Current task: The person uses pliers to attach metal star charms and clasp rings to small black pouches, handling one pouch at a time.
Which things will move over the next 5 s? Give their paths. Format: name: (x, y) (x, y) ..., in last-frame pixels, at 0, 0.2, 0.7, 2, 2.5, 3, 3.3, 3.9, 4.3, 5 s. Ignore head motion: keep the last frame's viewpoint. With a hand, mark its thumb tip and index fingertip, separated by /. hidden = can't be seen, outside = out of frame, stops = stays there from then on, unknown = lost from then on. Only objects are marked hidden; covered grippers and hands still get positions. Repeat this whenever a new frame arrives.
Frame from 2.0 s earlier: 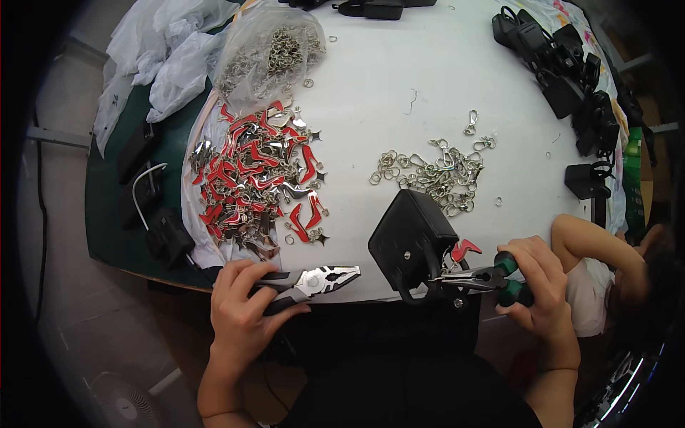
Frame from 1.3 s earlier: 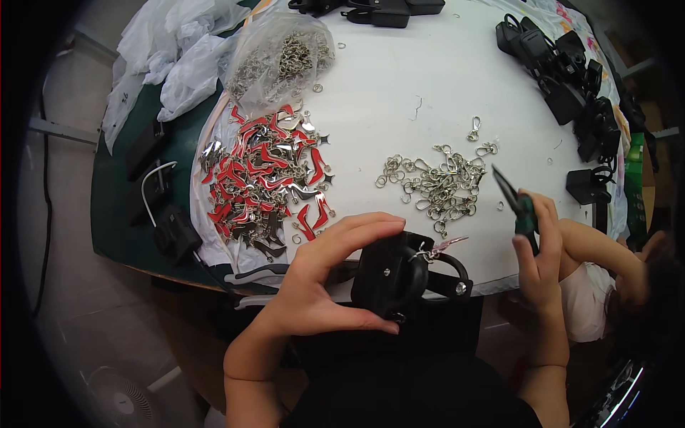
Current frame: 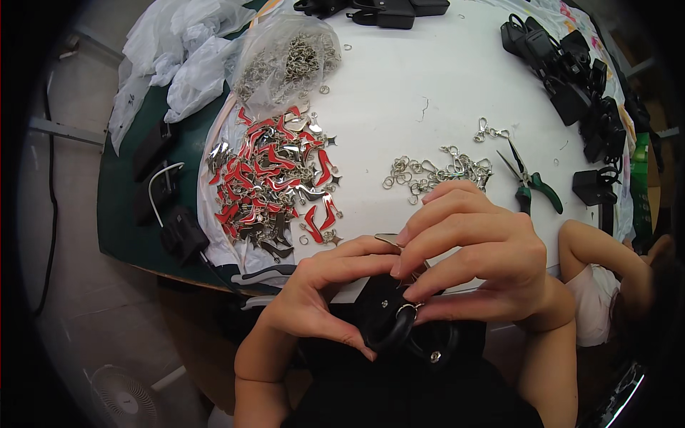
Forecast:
small black pouch with red shoe charm: (394, 308) (396, 310) (398, 306) (378, 309) hidden hidden hidden hidden hidden hidden
silver swivel clasp with chain: hidden hidden hidden hidden hidden hidden hidden (411, 129) (375, 148) (387, 153)
left hand: (367, 362)/(403, 267) (368, 365)/(406, 268) (377, 339)/(376, 229) (371, 357)/(364, 278) (224, 388)/(205, 337) (415, 184)/(417, 160) (479, 129)/(487, 117) (402, 122)/(403, 123) (381, 157)/(383, 147) (394, 164)/(397, 153)
right hand: (415, 319)/(414, 296) (418, 328)/(428, 307) (413, 296)/(405, 269) (430, 269)/(413, 243) (399, 181)/(401, 176) (451, 174)/(455, 168) (471, 169)/(475, 165) (440, 173)/(439, 167) (418, 173)/(422, 170) (440, 175)/(433, 163)

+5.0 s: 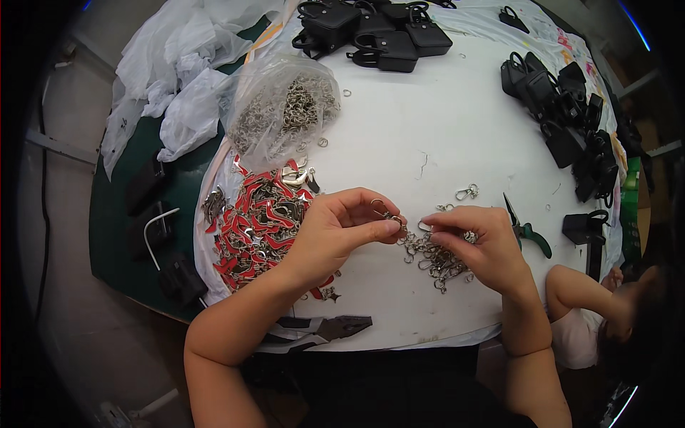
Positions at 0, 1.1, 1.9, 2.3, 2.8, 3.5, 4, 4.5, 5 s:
grey-handled combination pliers: (327, 328) (327, 328) (327, 328) (327, 328) (327, 328) (327, 328) (328, 330) (286, 337) (342, 335)
small black pouch: (395, 51) (395, 51) (395, 51) (399, 56) (408, 262) (410, 266) (419, 281) (392, 311) (401, 314)
silver swivel clasp with chain: (386, 215) (383, 237) hidden hidden hidden hidden hidden hidden hidden
small silver jump ring: (425, 226) (411, 238) (461, 210) (502, 182) (436, 267) (429, 254) (420, 285) (412, 313) (404, 336)
left hand: (393, 228)/(396, 215) (396, 250)/(390, 234) (413, 112)/(396, 110) (370, 39)/(368, 55) (410, 179)/(402, 199) (401, 220)/(387, 207) (338, 338)/(318, 309) (291, 358)/(263, 349) (306, 356)/(290, 340)
right hand: (436, 235)/(430, 222) (418, 231)/(412, 234) (465, 213)/(471, 209) (504, 187)/(504, 183) (442, 273)/(444, 266) (427, 262)/(437, 250) (427, 263)/(438, 259) (414, 316)/(429, 312) (406, 335)/(421, 333)

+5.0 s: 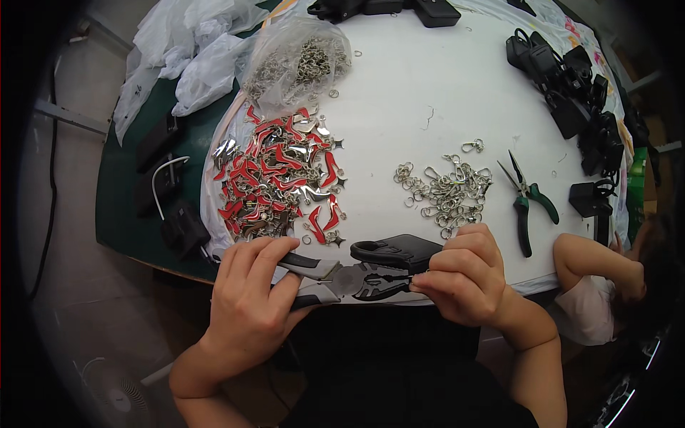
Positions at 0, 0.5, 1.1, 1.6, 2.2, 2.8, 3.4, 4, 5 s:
grey-handled combination pliers: (345, 280) (332, 268) (327, 267) (326, 269) (336, 293) (343, 283) stops
green-handled needle-nose pliers: (524, 190) (527, 192) (464, 271) (467, 280) (516, 275) (529, 178) stops
small black pouch: (407, 255) (405, 260) (397, 257) (396, 264) (460, 263) (391, 235) (398, 242) stops
silver swivel clasp with chain: hidden (427, 272) (425, 270) (434, 262) (427, 246) (422, 232) hidden hidden hidden
small silver jump ring: (410, 282) (395, 270) (392, 268) (394, 273) hidden hidden hidden hidden hidden
left hand: (305, 307)/(289, 283) (301, 284)/(275, 264) (301, 281)/(290, 238) (280, 282)/(279, 229) (329, 308)/(305, 272) (375, 257)/(384, 201) (343, 190)/(336, 150) (318, 147)/(321, 133) (326, 150)/(316, 142)
right hand: (412, 281)/(427, 276) (519, 230)/(553, 190) (478, 292)/(494, 239) (474, 315)/(486, 259) (515, 304)/(537, 252) (523, 205)/(543, 179) (414, 171)/(417, 164) (411, 182)/(419, 177) (418, 173)/(421, 170)

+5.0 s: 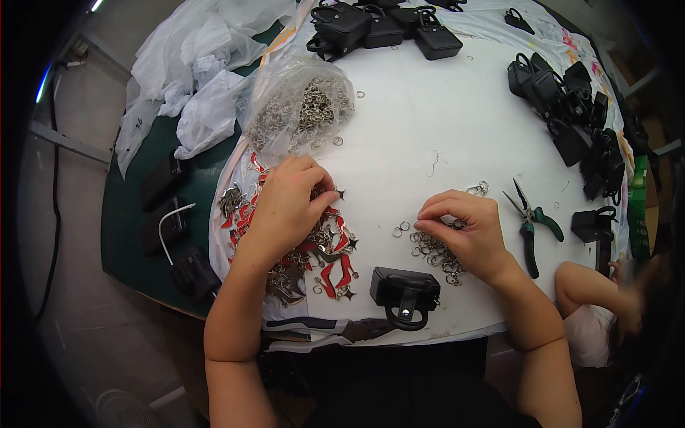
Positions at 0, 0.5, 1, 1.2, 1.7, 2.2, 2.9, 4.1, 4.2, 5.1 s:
small black pouch: (405, 291) (405, 291) (405, 291) (405, 291) (405, 291) (405, 291) (405, 291) (406, 310) (406, 316) (419, 310)
red high-heel and star charm: hidden (343, 214) (353, 220) (357, 222) (365, 240) (381, 243) (390, 240) hidden hidden hidden
silver jump ring: (415, 225) (425, 217) (423, 218) (414, 234) (398, 239) (403, 236) (430, 227) (432, 331) (438, 311) (432, 286)
left hand: (331, 197)/(321, 189) (343, 176)/(345, 183) (346, 217)/(353, 173) (360, 225)/(365, 177) (372, 251)/(383, 181) (393, 263)/(403, 203) (381, 268)/(391, 206) (398, 294)/(392, 269) (404, 296)/(397, 273) (421, 299)/(418, 281)
right hand: (423, 220)/(426, 217) (431, 215)/(423, 211) (428, 220)/(421, 211) (420, 230)/(415, 221) (400, 245)/(401, 237) (407, 241)/(408, 236) (434, 232)/(431, 229) (439, 336)/(439, 328) (442, 324)/(443, 315) (435, 296)/(436, 280)

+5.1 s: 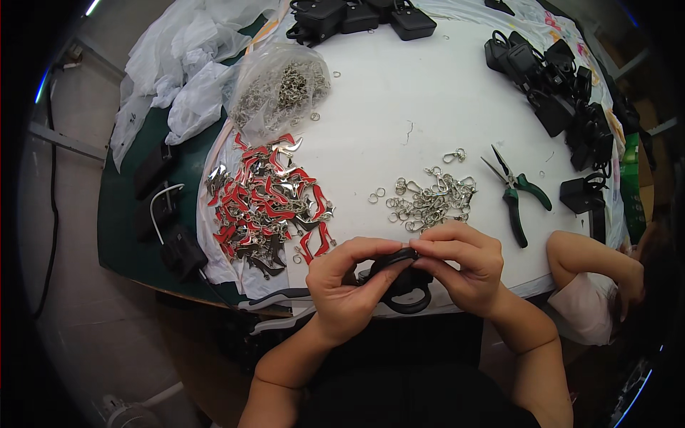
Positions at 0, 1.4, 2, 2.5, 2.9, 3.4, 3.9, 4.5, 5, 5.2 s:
grey-handled combination pliers: (302, 305) (302, 305) (332, 296) (343, 313) (348, 319) (353, 317) (359, 316) (328, 306) (320, 305) (315, 305)
green-handled needle-nose pliers: (512, 182) (512, 182) (512, 182) (512, 182) (512, 182) (512, 182) (512, 182) (525, 188) (463, 313) (461, 312)
small black pouch: (400, 278) (390, 255) (410, 268) (413, 274) (411, 276) (410, 278) (412, 279) (397, 281) (389, 279) (382, 278)
red high-heel and star charm: hidden hidden hidden hidden hidden hidden hidden (431, 293) (421, 294) (413, 292)
silver jump ring: (410, 249) (424, 269) (434, 294) (422, 310) hidden hidden hidden (401, 316) (392, 317) (388, 315)
left hand: (400, 264)/(393, 242) (412, 276)/(408, 274) (310, 327)/(289, 312) (322, 341)/(297, 318) (314, 346)/(296, 317) (301, 343)/(288, 314) (297, 335)/(293, 311) (287, 314)/(288, 280) (282, 311)/(279, 279) (280, 312)/(277, 279)
right hand: (414, 261)/(413, 242) (431, 273)/(439, 263) (439, 297)/(449, 284) (424, 312)/(439, 301) (419, 323)/(433, 312) (417, 329)/(431, 316) (417, 337)/(431, 316) (525, 214)/(536, 187) (471, 339)/(487, 281) (471, 336)/(486, 281)

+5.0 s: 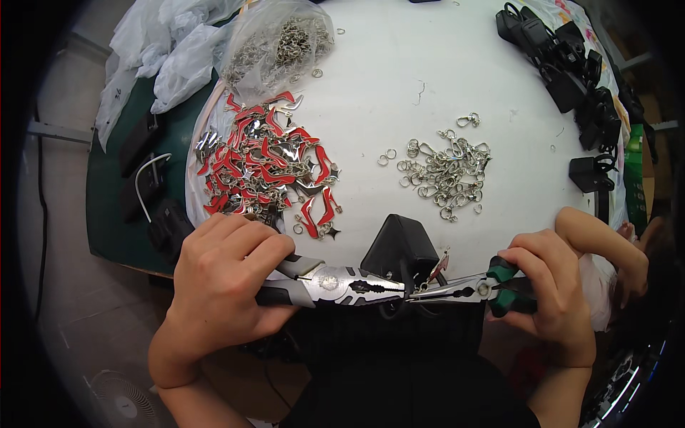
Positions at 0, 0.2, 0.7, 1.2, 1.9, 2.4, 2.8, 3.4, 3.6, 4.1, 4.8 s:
grey-handled combination pliers: (330, 284) (323, 283) (329, 284) (329, 284) (319, 264) (279, 285) stops
green-handled needle-nose pliers: (482, 289) (480, 288) (480, 287) (478, 291) (489, 280) (485, 273) (530, 173) stops
small black pouch: (400, 250) (392, 250) (392, 247) (390, 242) (398, 253) (397, 239) (407, 240) (407, 254) (410, 250) (402, 249) (235, 336)
red high-heel and star charm: (439, 267) (431, 265) (434, 259) (433, 256) (440, 258) (438, 249) (435, 252) (432, 261) (431, 264) (428, 272) hidden
silver jump ring: (408, 293) (403, 291) (408, 286) (410, 286) (412, 273) (412, 267) (405, 226) hidden hidden hidden hidden
left hand: (283, 290)/(279, 254) (280, 291)/(276, 254) (281, 293)/(277, 254) (288, 286)/(274, 237) (308, 288)/(279, 251) (417, 315)/(395, 280) (384, 245)/(377, 220) (393, 249)/(388, 225) (403, 241)/(398, 220) (404, 229)/(403, 209) (215, 361)/(206, 339)
right hand: (486, 316)/(507, 255) (486, 313)/(505, 254) (479, 313)/(501, 257) (477, 331)/(493, 271) (485, 314)/(504, 257) (485, 307)/(501, 250) (529, 198)/(548, 170) (418, 243)/(425, 223) (430, 244)/(434, 225) (426, 248)/(430, 233) (401, 153)/(405, 147)

